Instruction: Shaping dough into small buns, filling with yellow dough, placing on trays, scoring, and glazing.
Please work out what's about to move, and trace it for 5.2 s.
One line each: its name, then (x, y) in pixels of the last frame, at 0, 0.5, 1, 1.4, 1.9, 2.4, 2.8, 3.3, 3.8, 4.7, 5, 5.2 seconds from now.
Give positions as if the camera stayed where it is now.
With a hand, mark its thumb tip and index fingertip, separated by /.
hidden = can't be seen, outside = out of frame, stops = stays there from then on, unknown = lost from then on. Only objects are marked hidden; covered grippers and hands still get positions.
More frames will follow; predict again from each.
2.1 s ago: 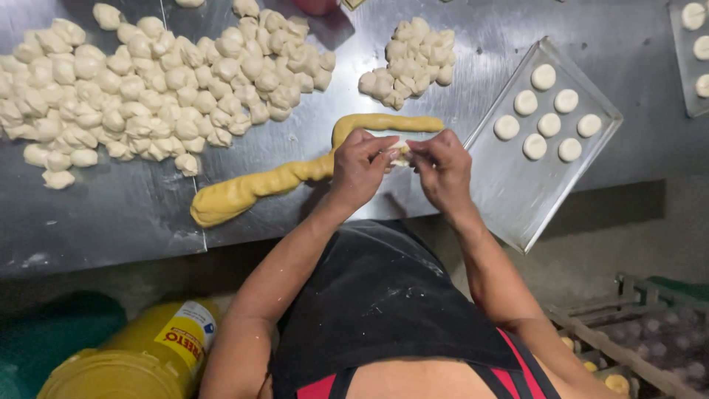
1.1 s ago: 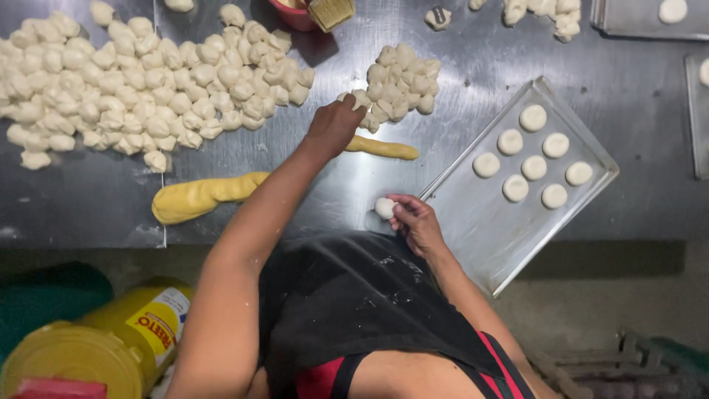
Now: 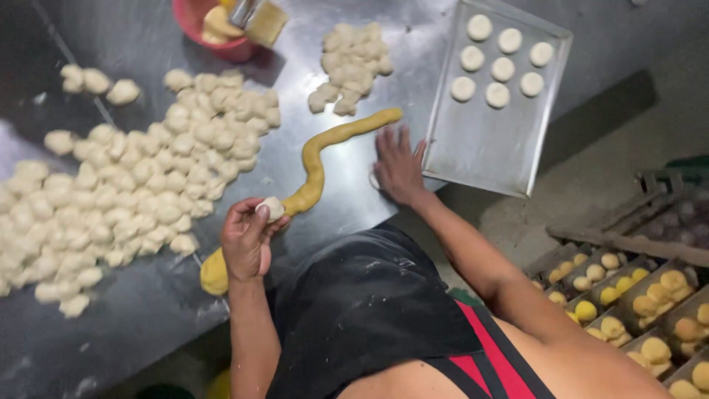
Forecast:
metal baking tray: (496, 98) (496, 98) (496, 98) (487, 99) (512, 63) (503, 67) stops
white dough bun: (379, 180) (534, 111) (539, 85) stops
white dough bun: (269, 208) (377, 183) (431, 177) (430, 176) (402, 159) (342, 245) (326, 250) (345, 253) (299, 196) (368, 184) (383, 190) (385, 197)
small yellow dough piece: hidden hidden hidden hidden hidden hidden hidden hidden (381, 143) (370, 190) hidden hidden
left hand: (262, 210)/(259, 201) (389, 181)/(384, 170) (447, 177)/(439, 175) (447, 169)/(439, 171) (424, 156)/(415, 144) (354, 241)/(340, 233) (335, 253)/(321, 242) (352, 256)/(339, 248) (300, 200)/(296, 194) (374, 194)/(368, 178) (379, 193)/(373, 173) (343, 183)/(338, 166)
right hand: (374, 165)/(383, 132) (530, 122)/(535, 108) (485, 115)/(506, 84) (554, 157)/(548, 159) (506, 130)/(511, 114) (389, 196)/(387, 151) (402, 91)/(398, 69) (399, 119)/(397, 108) (387, 154)/(378, 134) (377, 182)/(368, 177) (393, 198)/(383, 190) (391, 195)/(373, 185)

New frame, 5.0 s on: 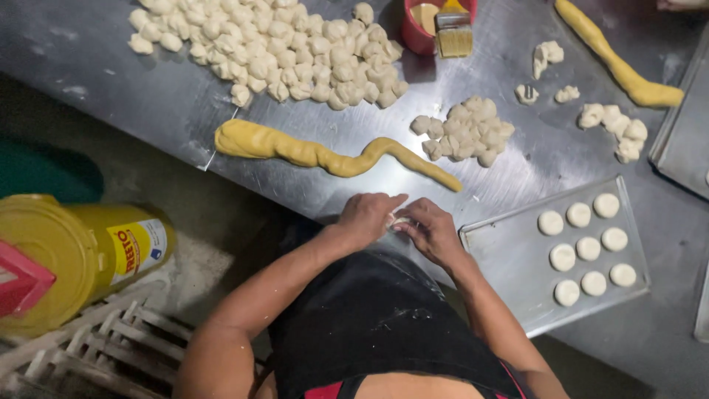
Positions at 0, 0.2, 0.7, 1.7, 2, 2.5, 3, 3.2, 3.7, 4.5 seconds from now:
white dough bun: (395, 219) (389, 227) (391, 219) (466, 248) (525, 232) stops
white dough bun: hidden hidden (302, 79) (304, 142) (362, 173) (355, 198) (332, 188) (373, 165) (396, 201) (422, 219)
small yellow dough piece: hidden hidden hidden hidden hidden hidden (483, 202) (451, 195) (393, 206) hidden
left hand: (392, 215)/(405, 198) (379, 183)/(390, 169) (308, 95)/(310, 90) (311, 148)/(300, 133) (362, 183)/(360, 166) (358, 205)/(355, 193) (331, 189)/(331, 179) (376, 169)/(378, 162) (395, 198)/(401, 191) (420, 208)/(437, 198)
right hand: (397, 227)/(398, 214) (397, 226)/(394, 207) (391, 215)/(395, 213) (473, 252)/(481, 247) (517, 235)/(533, 227) (462, 190)/(473, 182) (474, 203)/(482, 198) (446, 207)/(457, 189) (401, 207)/(411, 195) (423, 227)/(426, 223)

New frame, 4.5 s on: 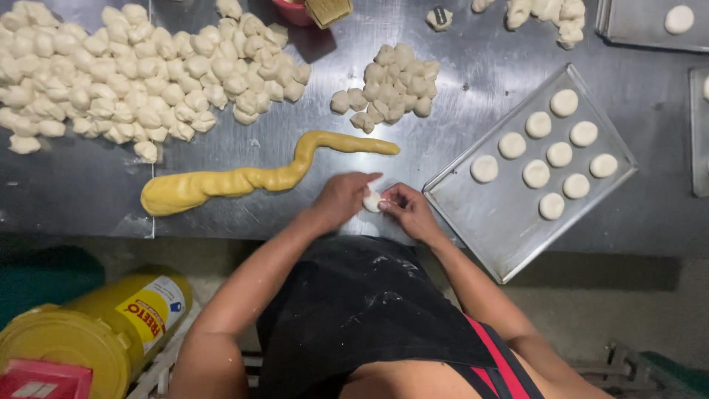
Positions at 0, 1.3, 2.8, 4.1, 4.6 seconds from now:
white dough bun: (373, 202) (356, 200) (457, 191) stops
white dough bun: hidden (211, 180) (288, 196) (373, 196) (376, 215)
white dough bun: hidden hidden hidden (347, 130) (360, 114)
left hand: (366, 192)/(380, 175) (202, 194)/(196, 175) (287, 203)/(284, 190) (363, 194)/(369, 185) (364, 129)/(367, 124)
right hand: (380, 207)/(382, 201) (340, 168)/(375, 144) (402, 164)/(400, 160) (377, 203)/(372, 193) (379, 218)/(376, 208)

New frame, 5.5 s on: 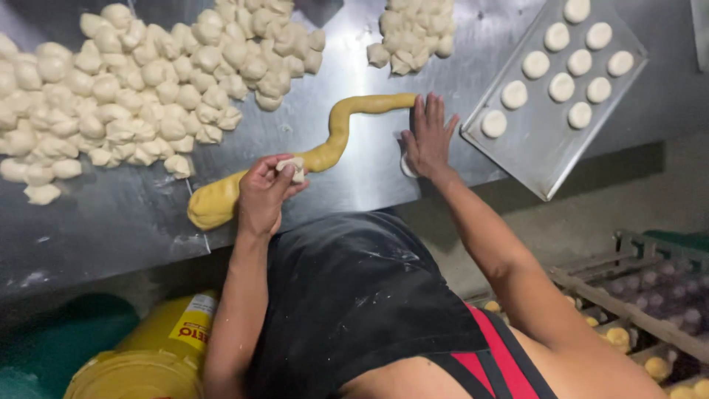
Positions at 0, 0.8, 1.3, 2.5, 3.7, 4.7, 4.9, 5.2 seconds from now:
white dough bun: (409, 165) (530, 99) (544, 111) stops
white dough bun: (291, 168) (397, 147) (356, 206) (372, 155) (408, 168) (507, 148) (526, 132) (524, 138)
white dough bun: hidden hidden hidden hidden hidden (331, 171) (372, 156) (382, 165)
left hand: (290, 168)/(293, 160) (395, 150)/(382, 134) (356, 209)/(342, 202) (368, 146)/(365, 135) (257, 69)/(260, 54) (340, 175)/(331, 160) (382, 160)/(372, 144) (391, 170)/(380, 155)
right hand: (400, 135)/(425, 100) (539, 99)/(545, 91) (426, 106)/(431, 98) (384, 171)/(371, 144) (412, 166)/(414, 163) (519, 157)/(524, 143) (522, 149)/(529, 133) (464, 94)/(480, 66)

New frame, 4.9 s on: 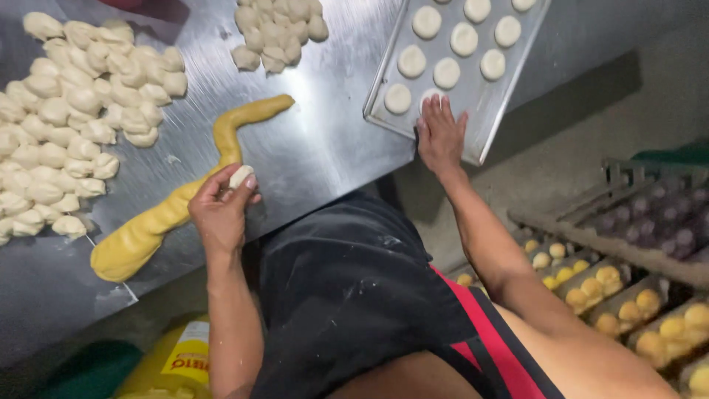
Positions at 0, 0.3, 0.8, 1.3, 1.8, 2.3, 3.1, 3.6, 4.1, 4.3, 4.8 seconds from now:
long yellow dough rope: (211, 181) (211, 181) (211, 185) (222, 181) (210, 184) (207, 186) (207, 186) (182, 205) (205, 186) stops
white dough bun: (240, 177) (259, 181) (218, 231) (201, 200) (240, 201) (248, 207) (277, 154) (211, 150) (243, 143) (261, 133) (313, 126)
small yellow dough piece: hidden hidden hidden hidden hidden (313, 119) (246, 159) (179, 159) (216, 160) (240, 148) hidden
left hand: (252, 179)/(239, 165) (267, 186)/(254, 173) (219, 237)/(204, 226) (194, 209)/(169, 195) (236, 207)/(226, 198) (245, 210)/(233, 202) (231, 164)/(236, 146) (166, 165)/(157, 137) (206, 164)/(206, 142) (230, 149)/(227, 132) (307, 147)/(299, 122)
right hand: (422, 123)/(426, 103) (331, 84)/(333, 52) (260, 175)/(255, 128) (294, 165)/(280, 133) (306, 136)/(304, 113) (323, 123)/(323, 119) (256, 160)/(254, 144) (293, 125)/(296, 116) (215, 161)/(200, 143) (242, 142)/(243, 130) (317, 128)/(306, 117)

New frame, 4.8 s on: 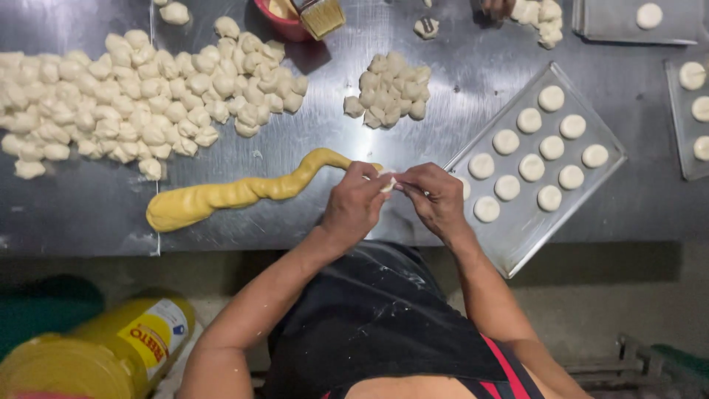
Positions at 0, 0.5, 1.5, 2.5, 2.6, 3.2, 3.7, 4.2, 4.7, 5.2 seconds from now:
white dough bun: (388, 182) (401, 196) (387, 211) (526, 218) stops
white dough bun: hidden hidden (248, 184) (373, 206) (358, 214) (269, 254) (257, 182) (336, 185) (365, 181) (366, 205)
small yellow dough piece: hidden hidden hidden hidden hidden hidden (376, 176) (336, 188) (366, 185) hidden
left hand: (386, 197)/(391, 176) (390, 176)/(398, 151) (257, 196)/(245, 177) (382, 215)/(377, 194) (367, 226)/(358, 203) (268, 261)/(259, 252) (255, 185)/(255, 177) (330, 194)/(337, 174) (366, 188)/(366, 176) (359, 208)/(365, 181)
right hand: (400, 186)/(398, 174) (414, 199)/(406, 175) (373, 173)/(401, 147) (510, 219)/(522, 214) (498, 199)/(508, 190) (371, 179)/(371, 176) (381, 179)/(378, 172) (341, 193)/(347, 165) (377, 183)/(372, 172) (363, 212)/(370, 199)

